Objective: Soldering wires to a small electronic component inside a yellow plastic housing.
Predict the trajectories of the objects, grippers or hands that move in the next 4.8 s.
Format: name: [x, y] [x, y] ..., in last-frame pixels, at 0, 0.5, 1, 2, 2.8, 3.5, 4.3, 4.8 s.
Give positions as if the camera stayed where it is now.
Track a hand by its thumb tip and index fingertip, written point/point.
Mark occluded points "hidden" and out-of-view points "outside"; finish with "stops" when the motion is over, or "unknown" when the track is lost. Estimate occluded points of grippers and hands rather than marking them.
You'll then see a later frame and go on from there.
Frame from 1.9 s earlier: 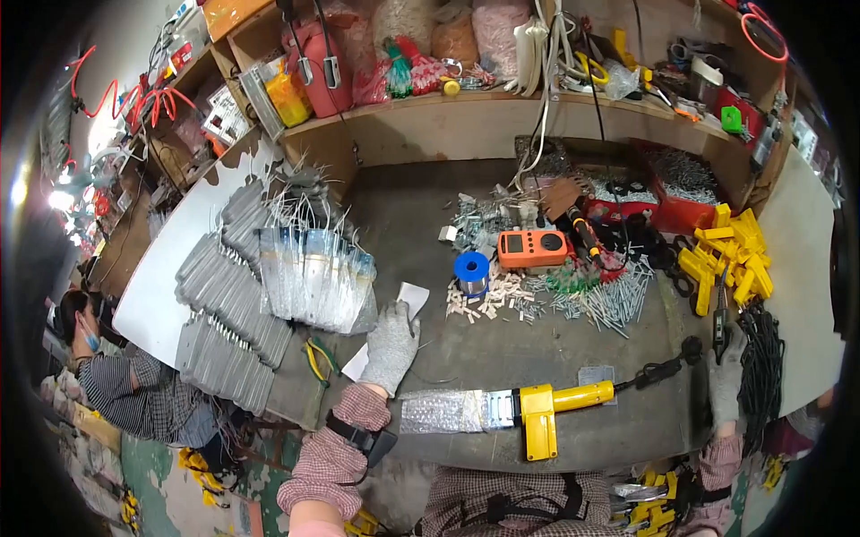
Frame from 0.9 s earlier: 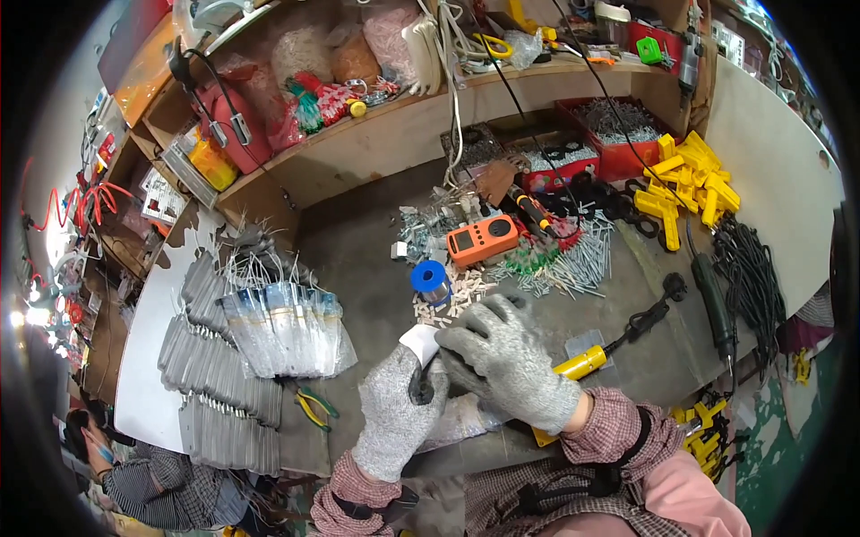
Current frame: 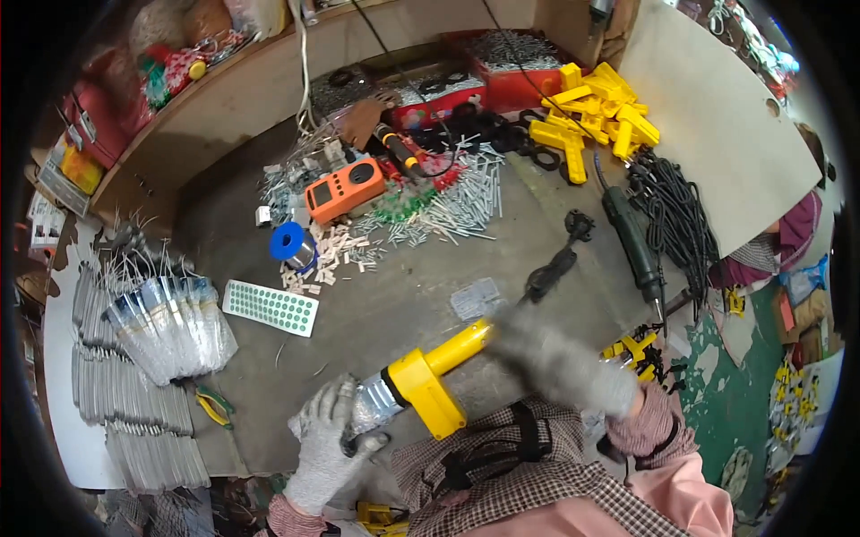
assembled yellow tool with black cord: [417, 379] [458, 383] [455, 369] [365, 532] [343, 513] hidden hidden hidden
left hand: [379, 431]/[352, 378] [481, 334]/[473, 308] [418, 387]/[404, 346] [432, 522]/[446, 456] [359, 523]/[355, 514] [156, 320]/[118, 322] [469, 377]/[473, 334] [479, 365]/[484, 343]
right hand: [527, 364]/[497, 343] [595, 244]/[587, 218] [474, 386]/[472, 373] [593, 274]/[585, 249] [373, 460]/[353, 446] [428, 453]/[407, 440] [511, 269]/[509, 255] [484, 318]/[490, 305]

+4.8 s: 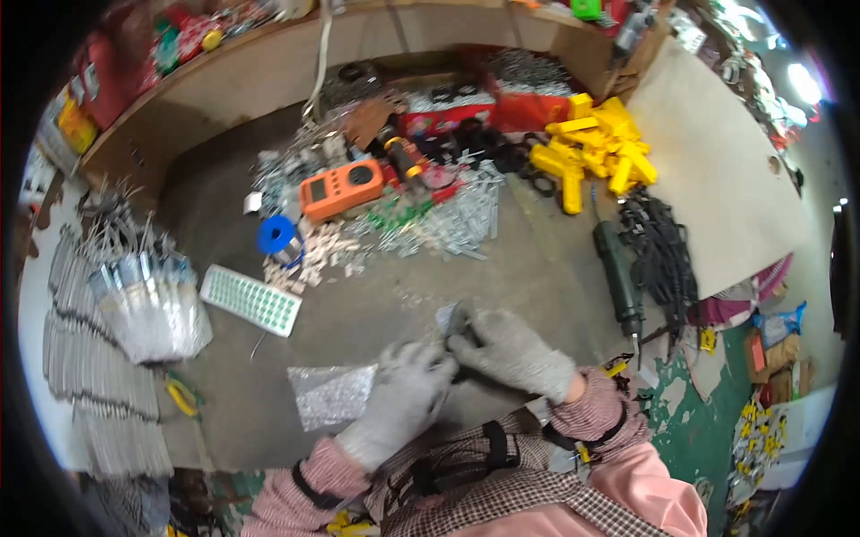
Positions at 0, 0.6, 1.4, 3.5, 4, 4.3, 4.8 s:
bubble-wrapped metal blade with wires: [352, 393] [338, 399] [290, 392] [290, 392] [290, 392] [290, 392] [318, 406]
yellow plastic housing: [563, 169] [569, 145] [435, 380] [457, 384] [453, 385] [449, 376] [461, 361]
left hand: [444, 384]/[451, 363] [436, 411]/[421, 366] [462, 264]/[470, 255] [471, 354]/[475, 337] [466, 359]/[473, 338] [441, 387]/[457, 359] [407, 419]/[381, 340]
right hand: [453, 339]/[460, 326] [582, 170]/[582, 162] [475, 212]/[481, 189] [488, 395]/[470, 388] [481, 395]/[465, 384] [475, 396]/[468, 384] [485, 393]/[475, 366]

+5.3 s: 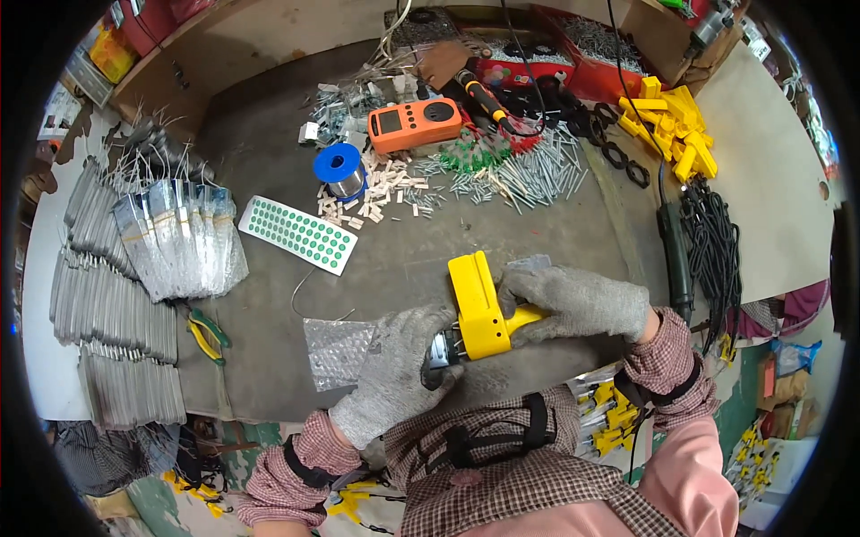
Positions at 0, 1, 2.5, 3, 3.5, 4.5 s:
dark green electric screwdriver: [675, 258] [609, 270] [602, 288] [592, 291] [594, 287] [667, 234]
yellow plastic housing: [486, 315] [474, 314] [462, 305] [455, 304] [454, 302] [494, 321]
left hand: [457, 370]/[450, 313] [454, 364]/[444, 312] [422, 366]/[442, 327] [409, 370]/[441, 338] [417, 365]/[440, 331] [466, 356]/[463, 306]
right hand: [515, 341]/[509, 298] [658, 254]/[643, 228] [650, 273]/[634, 253] [638, 271]/[617, 262] [637, 273]/[615, 254] [526, 132]/[529, 126]

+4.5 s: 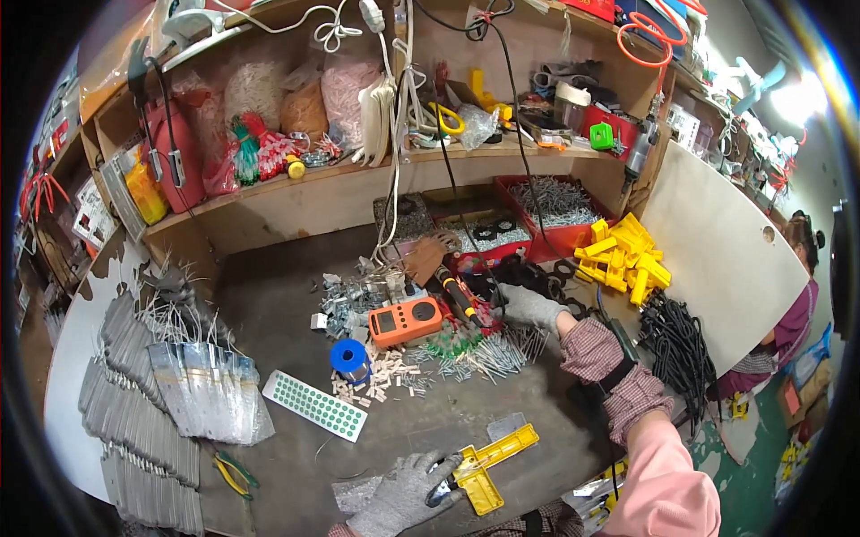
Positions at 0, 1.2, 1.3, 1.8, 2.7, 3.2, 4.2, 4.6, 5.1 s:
bubble-wrapped metal blade with wires: [379, 491] [376, 496] [373, 496] [354, 493] [354, 499] [346, 501] [367, 504] [368, 500] [372, 495]
yellow plastic housing: [484, 466] [479, 481] [476, 481] [459, 489] [460, 492] [459, 497] [477, 479] [473, 478] [465, 484]
small indicator light with red wires: hidden [504, 332] [505, 352] [481, 476] [486, 460] [479, 459] hidden hidden hidden
left hand: [462, 495]/[455, 459] [471, 498]/[472, 467] [468, 492]/[472, 469] [438, 459]/[439, 446] [439, 459]/[439, 447] [441, 465]/[437, 452] [463, 518]/[466, 473] [459, 505]/[456, 468] [467, 502]/[455, 451]
right hand: [494, 309]/[497, 301] [506, 345]/[498, 331] [508, 360]/[503, 349] [482, 480]/[466, 466] [476, 472]/[475, 470] [485, 486]/[469, 475] [473, 491]/[472, 469] [471, 485]/[469, 466] [471, 486]/[475, 459]

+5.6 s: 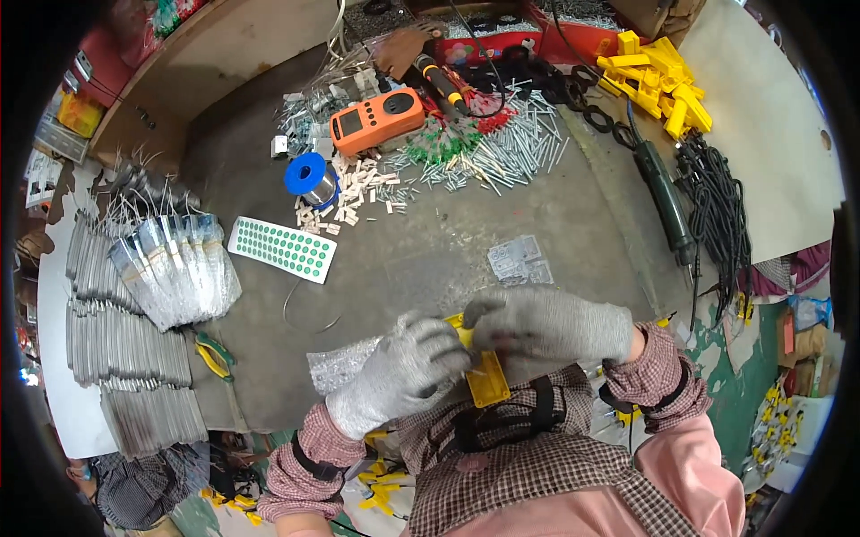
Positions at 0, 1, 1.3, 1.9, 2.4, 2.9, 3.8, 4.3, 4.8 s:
left hand: [447, 377]/[470, 359] [436, 321]/[398, 264] [433, 314]/[399, 262] [429, 317]/[402, 268] [431, 318]/[403, 270] [429, 334]/[423, 324] [435, 324]/[422, 320] [443, 315]/[424, 323] [418, 329]/[416, 299]
right hand: [497, 362]/[476, 343] [454, 324]/[456, 315] [463, 304]/[460, 305] [457, 321]/[455, 316] [453, 327]/[455, 318] [450, 328]/[451, 310] [456, 325]/[457, 307] stops

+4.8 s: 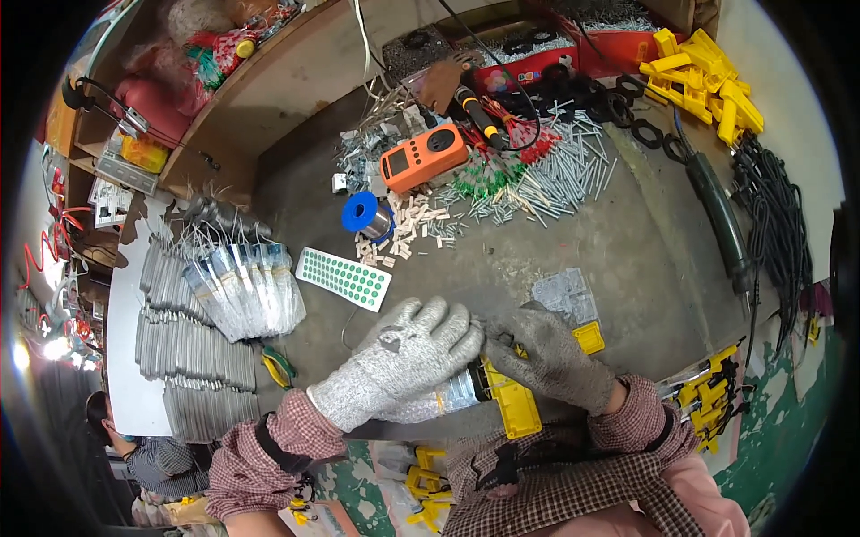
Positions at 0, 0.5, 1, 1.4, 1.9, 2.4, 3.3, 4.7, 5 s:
sheet of green dot stickers: [344, 279] [344, 279] [344, 279] [344, 279] [324, 269] [313, 266] [321, 278] stops
left hand: [457, 358]/[456, 331] [470, 365]/[453, 349] [476, 348]/[461, 348] [470, 354]/[469, 340] [399, 303]/[388, 302] [392, 271]/[393, 254] [430, 320]/[427, 310] [474, 361]/[478, 346] [467, 344]/[464, 344]
right hand: [492, 352]/[492, 336] [490, 356]/[490, 342] [489, 355]/[490, 339] [487, 355]/[493, 341] [509, 360]/[503, 348] [498, 358]/[501, 345] [497, 361]/[497, 345] [500, 372]/[494, 352] [510, 365]/[497, 344]

